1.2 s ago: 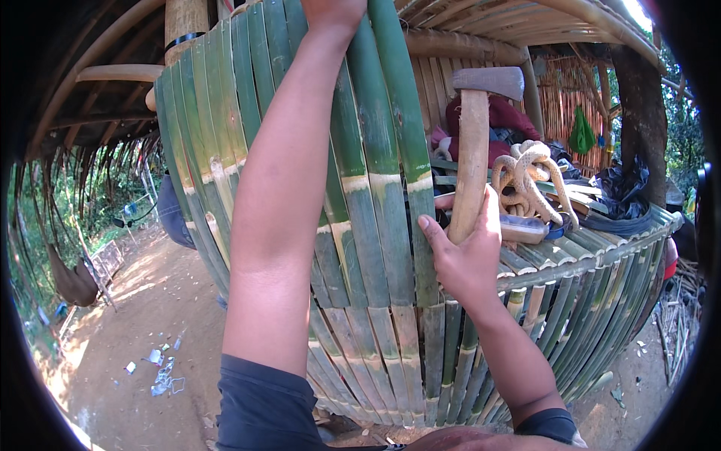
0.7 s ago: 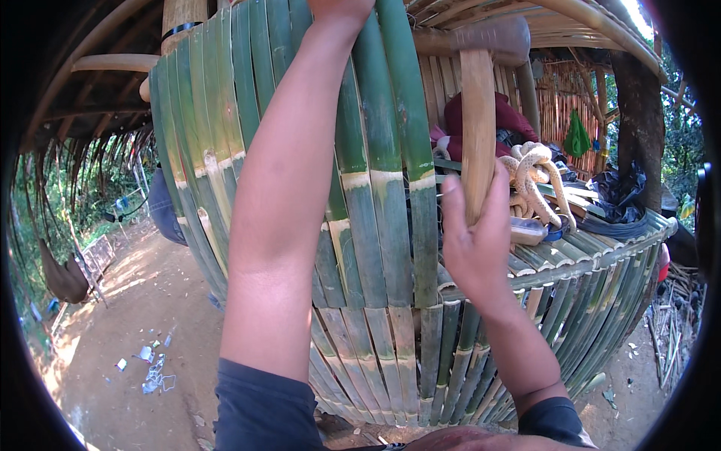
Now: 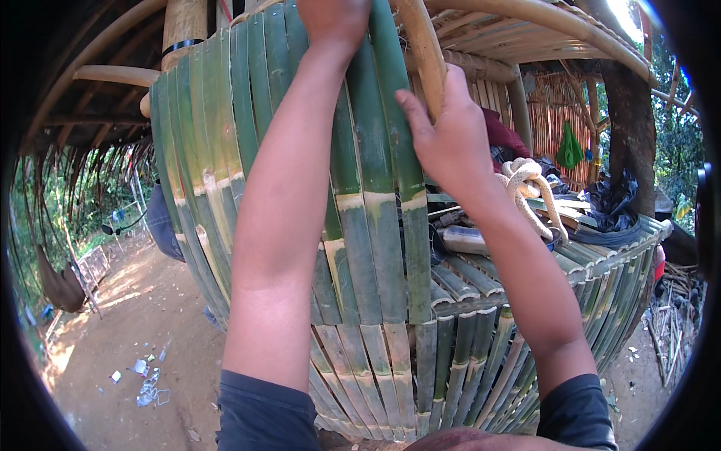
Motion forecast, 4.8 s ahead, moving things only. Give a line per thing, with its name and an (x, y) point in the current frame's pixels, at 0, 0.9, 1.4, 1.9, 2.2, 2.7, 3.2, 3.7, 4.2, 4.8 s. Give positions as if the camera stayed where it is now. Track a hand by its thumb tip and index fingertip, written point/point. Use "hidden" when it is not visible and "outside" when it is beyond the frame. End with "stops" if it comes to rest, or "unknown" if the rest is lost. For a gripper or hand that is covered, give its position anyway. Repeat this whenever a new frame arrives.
hatchet with wooden handle: (420, 32) (431, 41) (421, 32) (417, 26) (423, 27) (411, 27) (422, 26) stops
right hand: (408, 89)/(433, 72) (399, 99)/(435, 83) (419, 78)/(436, 78) (419, 70)/(434, 68) (420, 65)/(434, 60) (414, 66)/(433, 67) (420, 61)/(437, 55) stops

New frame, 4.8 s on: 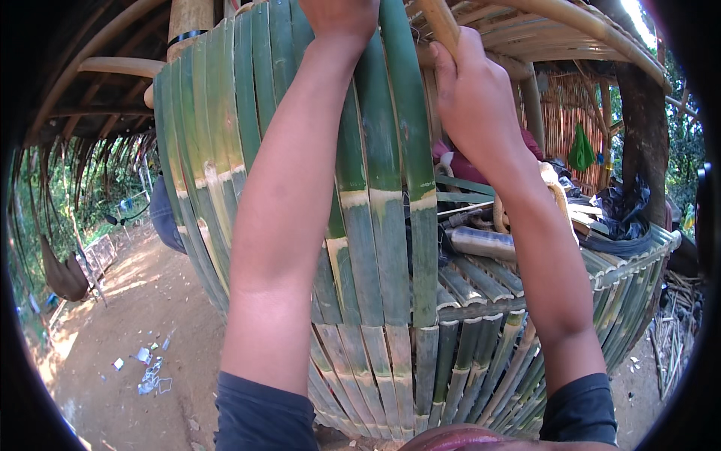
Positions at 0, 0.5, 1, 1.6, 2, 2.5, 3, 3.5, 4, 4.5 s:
hatchet with wooden handle: (439, 17) (435, 15) (451, 36) (449, 39) (451, 23) (436, 17) (450, 12) (454, 9) (471, 5) (484, 5)
left hand: outside outside (379, 1)/outside (416, 81)/(400, 41) (432, 97)/(406, 42) stops
right hand: (436, 49)/(452, 47) (439, 53)/(453, 51) (408, 107)/(449, 100) (420, 105)/(445, 92) (449, 63)/(461, 68) (441, 55)/(462, 57) (443, 41)/(462, 43) (446, 38)/(465, 40) (451, 27)/(467, 24) (452, 19)/(465, 10)

